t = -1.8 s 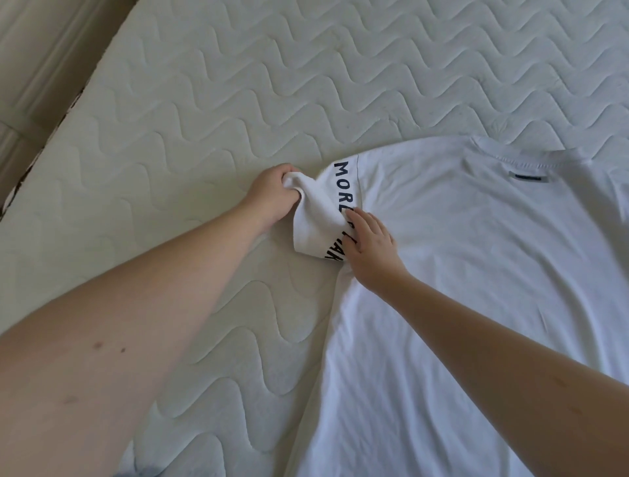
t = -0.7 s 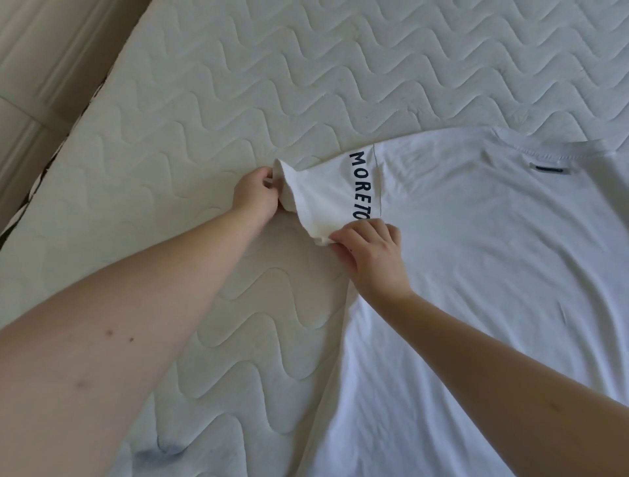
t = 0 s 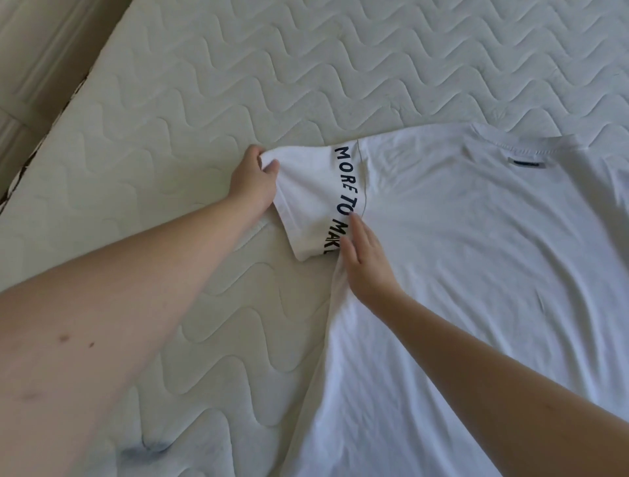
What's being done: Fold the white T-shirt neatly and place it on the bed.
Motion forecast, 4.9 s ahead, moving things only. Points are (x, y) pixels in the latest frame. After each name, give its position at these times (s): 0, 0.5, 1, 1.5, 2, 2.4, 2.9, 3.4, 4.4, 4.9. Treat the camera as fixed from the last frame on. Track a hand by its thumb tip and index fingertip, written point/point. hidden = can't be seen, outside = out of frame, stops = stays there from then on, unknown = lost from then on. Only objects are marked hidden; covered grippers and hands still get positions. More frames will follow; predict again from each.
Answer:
white T-shirt with black sleeve lettering: (506, 315) (508, 317) (546, 348) (540, 348) (530, 344) (540, 342) (529, 348) (531, 350) (540, 338) (543, 337)
left hand: (274, 161)/(267, 159) (319, 176)/(311, 175) (535, 184)/(557, 157) (429, 243)/(437, 228) (415, 160)/(429, 141) (445, 142)/(436, 128) (448, 149)/(444, 137) (435, 125)/(436, 124) (438, 136)/(430, 128) (424, 122)/(430, 126)
right hand: (344, 237)/(353, 212) (391, 214)/(386, 206) (549, 191)/(487, 183) (516, 251)/(516, 243) (512, 256)/(508, 249) (527, 267)/(527, 260) (515, 284)/(511, 280) (521, 290)/(519, 287) (429, 305)/(438, 321) (426, 301)/(440, 322)

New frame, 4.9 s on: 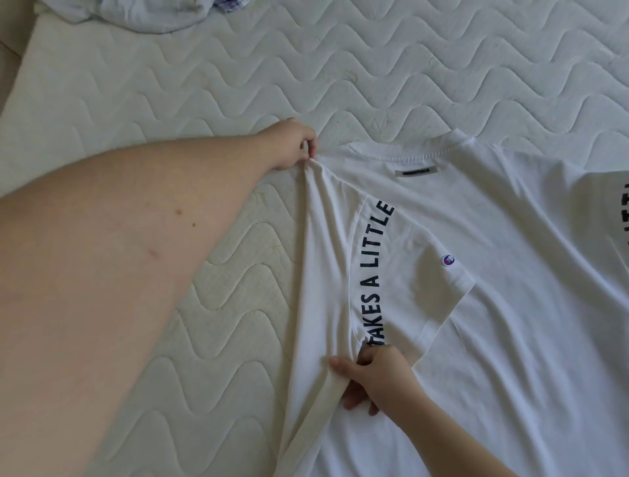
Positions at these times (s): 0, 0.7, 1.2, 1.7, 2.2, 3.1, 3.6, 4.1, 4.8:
white T-shirt with black sleeve lettering: (457, 374) (461, 374) (463, 375) (463, 379) (455, 377) (460, 364) (479, 401) (476, 422) (491, 438)
left hand: (303, 155)/(309, 158) (318, 164)/(318, 164) (317, 150)/(318, 158) (321, 159)/(316, 157) (335, 150)/(321, 156) (315, 246)/(295, 236) outside outside outside
right hand: (328, 360)/(349, 379) (329, 364)/(348, 379) (358, 330)/(361, 380) (464, 279)/(471, 288) (461, 300)/(465, 298) (463, 295)/(471, 304) (345, 453)/(342, 449) outside outside

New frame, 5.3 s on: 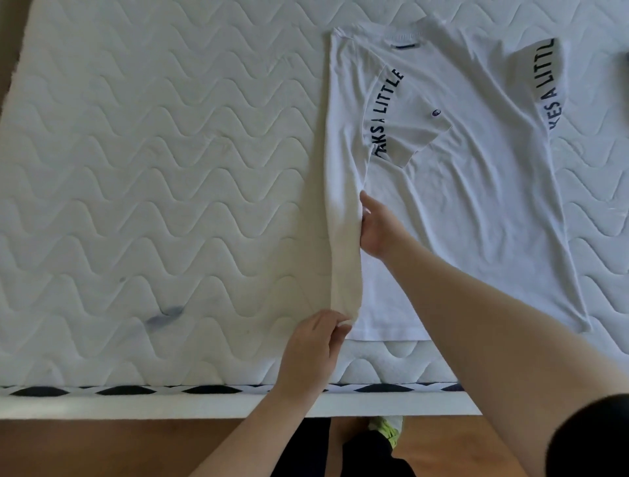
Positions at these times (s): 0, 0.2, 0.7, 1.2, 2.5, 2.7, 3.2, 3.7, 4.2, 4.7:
white T-shirt with black sleeve lettering: (444, 182) (447, 178) (455, 174) (455, 183) (453, 185) (453, 185) (443, 185) (444, 181) (445, 178) (445, 167)
left hand: (345, 317)/(341, 325) (345, 319)/(334, 329) (393, 350)/(388, 340) (341, 332)/(336, 317) (318, 271)/(314, 279) (316, 221)/(316, 225) (331, 130)/(326, 133) (331, 131)/(328, 130) (338, 98)/(328, 98) (337, 94)/(335, 101)
right hand: (359, 197)/(343, 200) (361, 158)/(356, 157) (388, 188)/(393, 181) (379, 288)/(399, 301) (408, 242)/(403, 250) (393, 213)/(390, 216) (413, 130)/(426, 136) (413, 124)/(416, 116) (406, 84)/(420, 66) (347, 43)/(352, 43)

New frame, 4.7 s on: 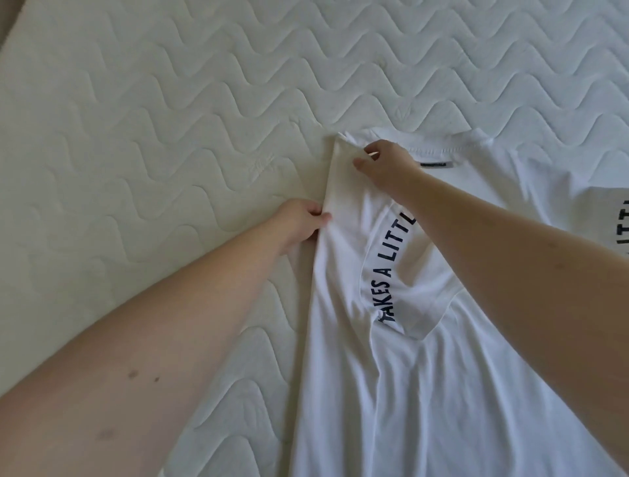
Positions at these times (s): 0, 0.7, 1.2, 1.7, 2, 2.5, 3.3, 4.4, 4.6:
white T-shirt with black sleeve lettering: (472, 349) (470, 346) (468, 346) (474, 365) (475, 367) (476, 377) (475, 369) (472, 345) (472, 342)
left hand: (334, 219)/(333, 223) (335, 227)/(333, 219) (339, 218)/(333, 217) (337, 306)/(329, 300) (325, 406)/(318, 393) outside outside (396, 337)/(387, 292) (391, 336)/(386, 294)
right hand: (355, 157)/(364, 150) (336, 149)/(350, 146) (376, 166)/(378, 152) (359, 416)/(378, 397) (347, 452)/(359, 470) outside outside (478, 235)/(481, 214) (453, 221)/(480, 213)

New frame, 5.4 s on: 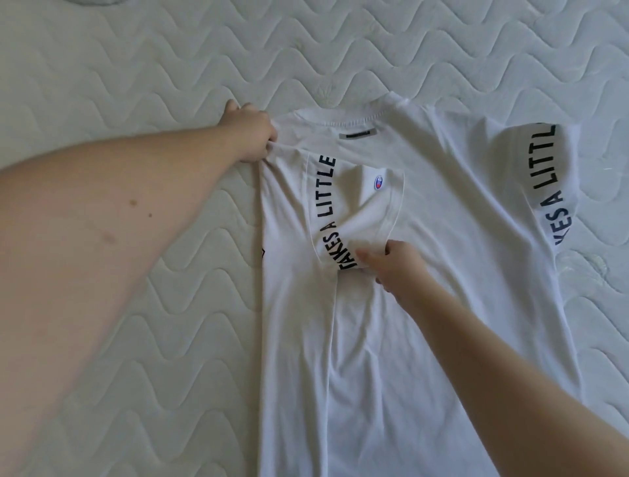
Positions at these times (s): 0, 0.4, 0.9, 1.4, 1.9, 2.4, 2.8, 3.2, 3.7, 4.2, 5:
white T-shirt with black sleeve lettering: (413, 300) (410, 299) (417, 300) (411, 297) (414, 309) (413, 326) (411, 335) (412, 335) (405, 343) (409, 331) (404, 332)
left hand: (263, 143)/(269, 143) (239, 127)/(241, 120) (255, 144)/(256, 144) (245, 150)/(240, 138) (279, 332)/(265, 334) outside outside outside outside outside outside
right hand: (360, 250)/(363, 260) (359, 262)/(362, 273) (329, 286)/(337, 296) (319, 297)/(325, 304) (302, 425)/(315, 432) outside outside outside outside outside outside

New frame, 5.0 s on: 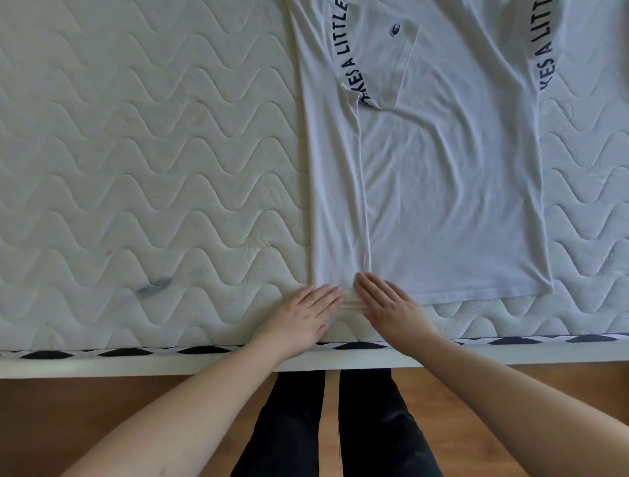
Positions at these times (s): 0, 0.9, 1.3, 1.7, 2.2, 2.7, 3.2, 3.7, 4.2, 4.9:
white T-shirt with black sleeve lettering: (428, 136) (430, 147) (443, 147) (447, 157) (452, 148) (429, 146) (437, 127) (402, 142) (401, 136) (408, 127)
left hand: (326, 327)/(335, 300) (477, 147)/(483, 141) (556, 90)/(558, 78) (534, 89)/(547, 60) (491, 37)/(492, 31) (474, 91)/(466, 43) outside (391, 71)/(359, 43) (373, 72)/(358, 54) (414, 85)/(413, 81)
right hand: (367, 312)/(360, 285) (533, 197)/(558, 181) (527, 210)/(526, 208) (533, 215)/(529, 203) (514, 223)/(505, 193) (471, 257)/(485, 242) (477, 250)/(499, 230) (452, 290)/(461, 271) (451, 272)/(449, 268) (446, 269)/(449, 278)

